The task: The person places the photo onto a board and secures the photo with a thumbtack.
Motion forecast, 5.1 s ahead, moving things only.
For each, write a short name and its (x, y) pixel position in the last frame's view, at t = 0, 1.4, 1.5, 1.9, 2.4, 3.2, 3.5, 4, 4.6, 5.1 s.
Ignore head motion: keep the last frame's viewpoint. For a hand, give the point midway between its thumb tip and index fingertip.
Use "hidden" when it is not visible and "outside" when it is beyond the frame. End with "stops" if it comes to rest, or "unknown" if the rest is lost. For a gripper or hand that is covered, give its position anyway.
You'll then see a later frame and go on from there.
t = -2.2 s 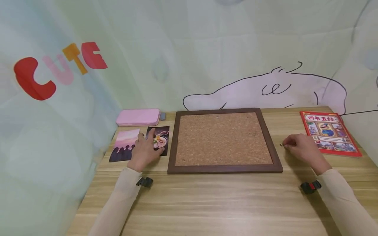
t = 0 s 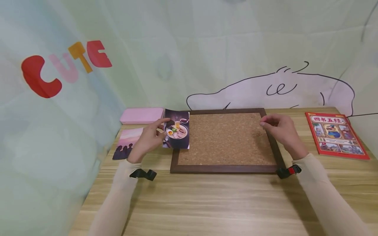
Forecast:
dark ramen bowl photo: (177, 130) (193, 135) (195, 135) (197, 136) stops
small metal thumbtack: (261, 123) (215, 125) (214, 125) (210, 126) (208, 127) (205, 125) (203, 126) (199, 125) stops
left hand: (161, 126) (178, 129) (180, 130) (182, 131) (182, 134) stops
right hand: (253, 122) (208, 124) (208, 124) (204, 125) (201, 126) (198, 126) (197, 126) (192, 125) stops

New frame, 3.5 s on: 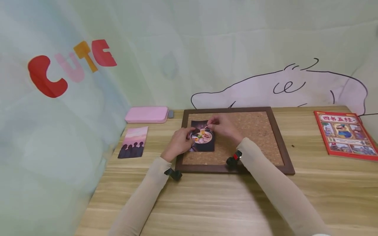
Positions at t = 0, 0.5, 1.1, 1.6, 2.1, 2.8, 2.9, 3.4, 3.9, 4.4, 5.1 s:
right hand: (201, 125) (197, 125) (196, 126) (196, 125) (196, 123) (196, 123) (196, 124) (197, 120) (215, 120) (226, 123) (242, 126)

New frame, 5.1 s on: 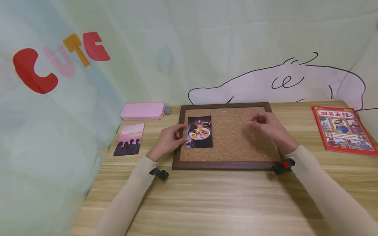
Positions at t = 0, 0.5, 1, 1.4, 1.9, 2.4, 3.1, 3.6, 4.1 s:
pink sunset silhouette photo: (129, 139) (129, 139) (129, 139) (129, 139) (129, 139) (138, 137) (135, 138) (136, 138) (138, 139)
left hand: (180, 132) (166, 134) (149, 135) (140, 134) (136, 132) (133, 133) (128, 135) stops
right hand: (241, 122) (255, 123) (265, 124) (272, 128) (278, 132) (280, 139) stops

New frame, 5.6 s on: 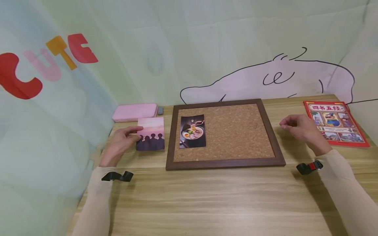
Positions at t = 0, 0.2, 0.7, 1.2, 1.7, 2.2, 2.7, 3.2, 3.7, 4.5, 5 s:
pink sunset silhouette photo: (150, 134) (154, 133) (164, 132) (173, 133) (185, 131) (195, 131) (205, 127) (216, 127) (224, 128) (234, 126) (241, 126)
small metal thumbtack: (281, 126) (279, 125) (274, 126) (272, 126) (272, 127) (270, 126) (270, 127) (270, 125) (269, 124) (264, 120) (260, 118)
left hand: (135, 132) (139, 131) (148, 131) (158, 131) (170, 129) (180, 128) (188, 127) (199, 127) (206, 127) (216, 125) (223, 125)
right hand: (272, 125) (270, 124) (266, 125) (264, 124) (263, 125) (261, 125) (261, 125) (260, 124) (259, 123) (255, 119) (251, 117)

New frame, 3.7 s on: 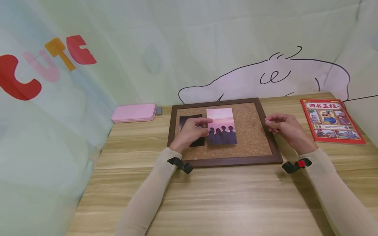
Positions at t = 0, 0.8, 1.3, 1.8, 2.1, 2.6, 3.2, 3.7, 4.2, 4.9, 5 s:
pink sunset silhouette photo: (221, 127) (232, 125) (239, 125) (244, 125) stops
small metal thumbtack: (266, 122) (261, 119) (258, 117) (253, 116) (251, 115) (250, 114) (245, 113) stops
left hand: (204, 126) (214, 124) (221, 124) (227, 123) (229, 124) stops
right hand: (256, 121) (252, 118) (249, 116) (245, 114) (244, 113) (243, 113) (237, 114) stops

